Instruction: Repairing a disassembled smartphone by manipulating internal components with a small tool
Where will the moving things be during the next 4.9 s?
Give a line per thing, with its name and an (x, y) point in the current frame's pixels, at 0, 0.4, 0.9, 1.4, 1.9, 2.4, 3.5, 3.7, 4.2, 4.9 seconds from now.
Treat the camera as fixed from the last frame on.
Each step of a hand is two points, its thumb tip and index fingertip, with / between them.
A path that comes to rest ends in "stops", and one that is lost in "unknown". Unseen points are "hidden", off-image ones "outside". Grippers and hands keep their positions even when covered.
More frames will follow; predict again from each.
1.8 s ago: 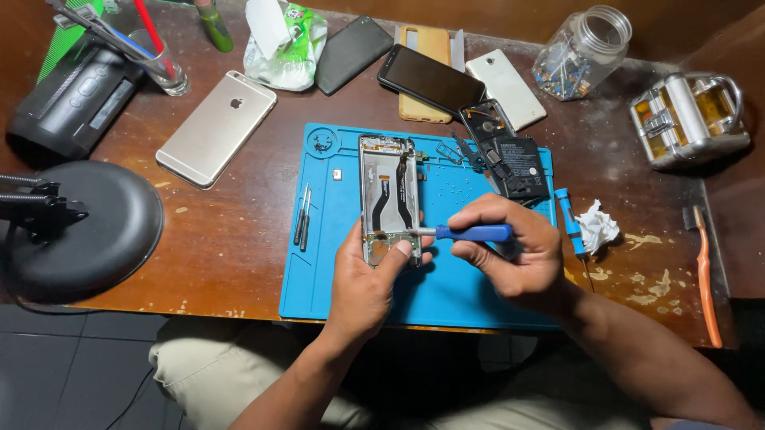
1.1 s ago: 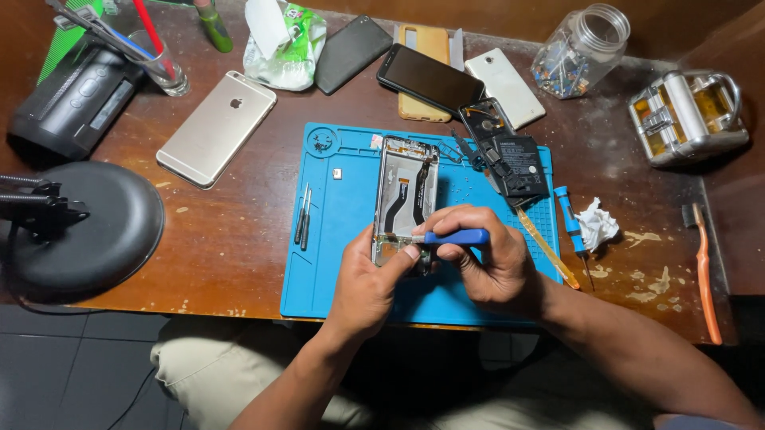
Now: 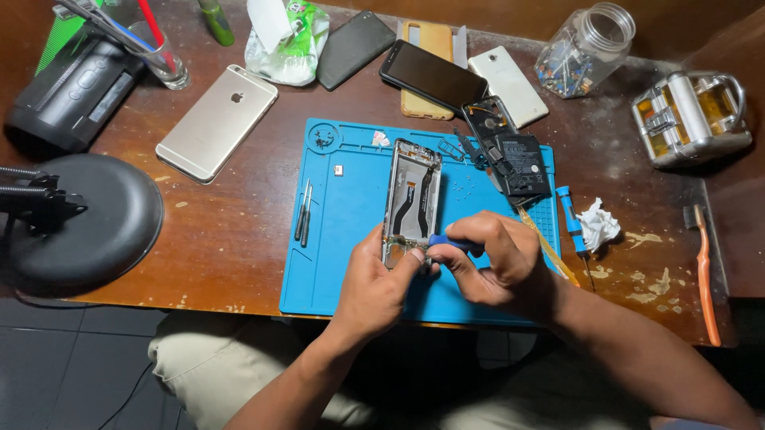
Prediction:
right hand: (434, 248)/(450, 230) (441, 260)/(449, 232) (446, 252)/(442, 229) (450, 247)/(443, 222) (443, 255)/(446, 232) (434, 265)/(449, 229) (433, 261)/(438, 231) (444, 256)/(444, 226) (444, 250)/(438, 235) (448, 257)/(450, 230)

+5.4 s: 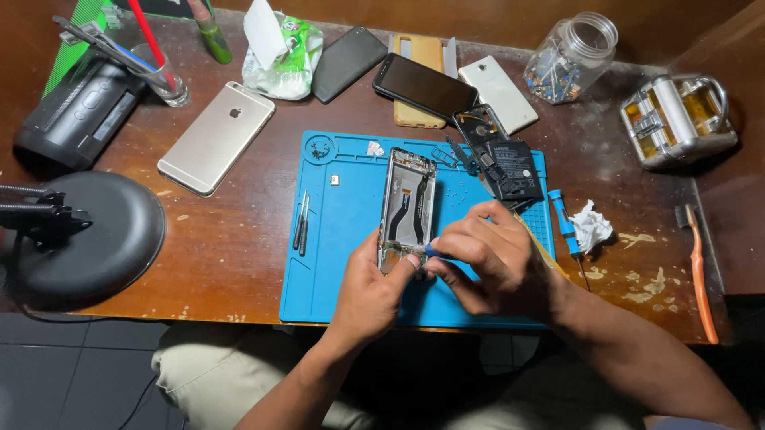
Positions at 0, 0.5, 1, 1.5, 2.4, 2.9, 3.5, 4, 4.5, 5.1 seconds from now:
opened smartphone chassis with black ribbon cables: (408, 211) (405, 210) (351, 204) (362, 204) (373, 204) (388, 205) (403, 209) (412, 209) stops
blue-handled precision screwdriver: (434, 251) (436, 245) (473, 212) (476, 213) (483, 213) (477, 216) (442, 246) (433, 241) stops
left hand: (418, 253)/(422, 235) (416, 253)/(418, 231) (382, 236)/(370, 208) (388, 239)/(378, 210) (397, 245)/(389, 213) (406, 251)/(401, 219) (411, 245)/(412, 231) (415, 248)/(419, 238) (421, 244)/(422, 236) (411, 245)/(424, 235)
right hand: (429, 262)/(431, 249) (437, 252)/(440, 250) (470, 219)/(454, 190) (467, 237)/(447, 211) (476, 222)/(471, 204) (478, 212)/(462, 207) (430, 256)/(429, 236) (422, 248)/(416, 236) (415, 257)/(429, 225) (417, 255)/(439, 233)

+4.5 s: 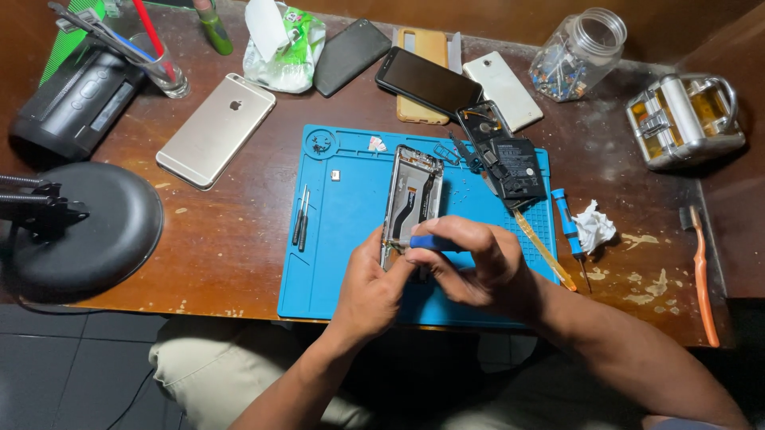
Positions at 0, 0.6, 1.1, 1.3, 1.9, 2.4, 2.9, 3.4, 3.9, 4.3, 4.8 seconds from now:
right hand: (414, 255)/(430, 223) (417, 253)/(439, 231) (427, 247)/(423, 239) (435, 245)/(428, 226) (434, 248)/(433, 230) (424, 264)/(431, 237) (424, 255)/(429, 234) (430, 255)/(435, 228) (433, 261)/(425, 231) (424, 257)/(426, 226) (415, 277)/(418, 233)

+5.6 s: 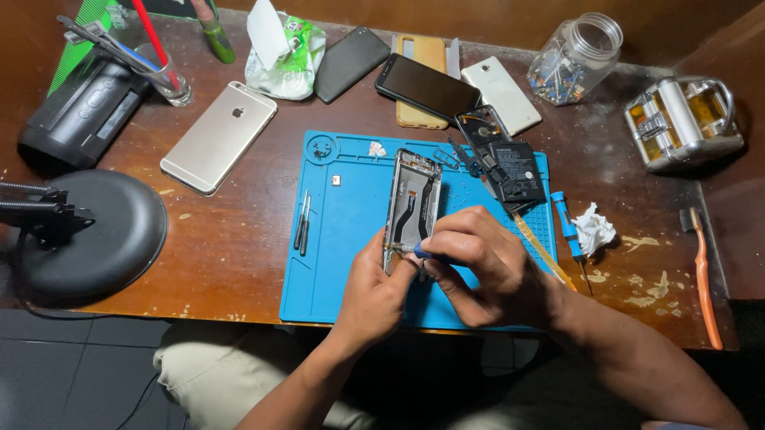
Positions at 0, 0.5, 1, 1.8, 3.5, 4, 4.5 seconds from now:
opened smartphone chassis with black ribbon cables: (412, 214) (405, 211) (349, 204) (352, 204) stops
blue-handled precision screwdriver: (426, 251) (432, 242) (467, 209) (482, 228) hidden hidden hidden
left hand: (416, 248)/(425, 230) (408, 246)/(415, 233) (369, 232)/(362, 203) (373, 234)/(367, 206) (375, 236)/(371, 209) stops
right hand: (423, 262)/(417, 245) (438, 252)/(437, 238) (460, 215)/(480, 221) (483, 251)/(451, 218) (472, 246)/(441, 226) (478, 225)/(445, 195) (475, 249)/(436, 216)

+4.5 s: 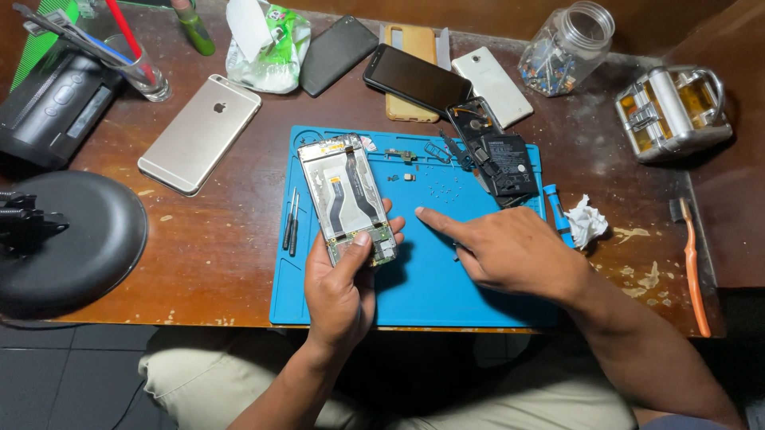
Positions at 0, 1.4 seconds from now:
right hand: (467, 244)/(427, 211) (479, 215)/(442, 185)

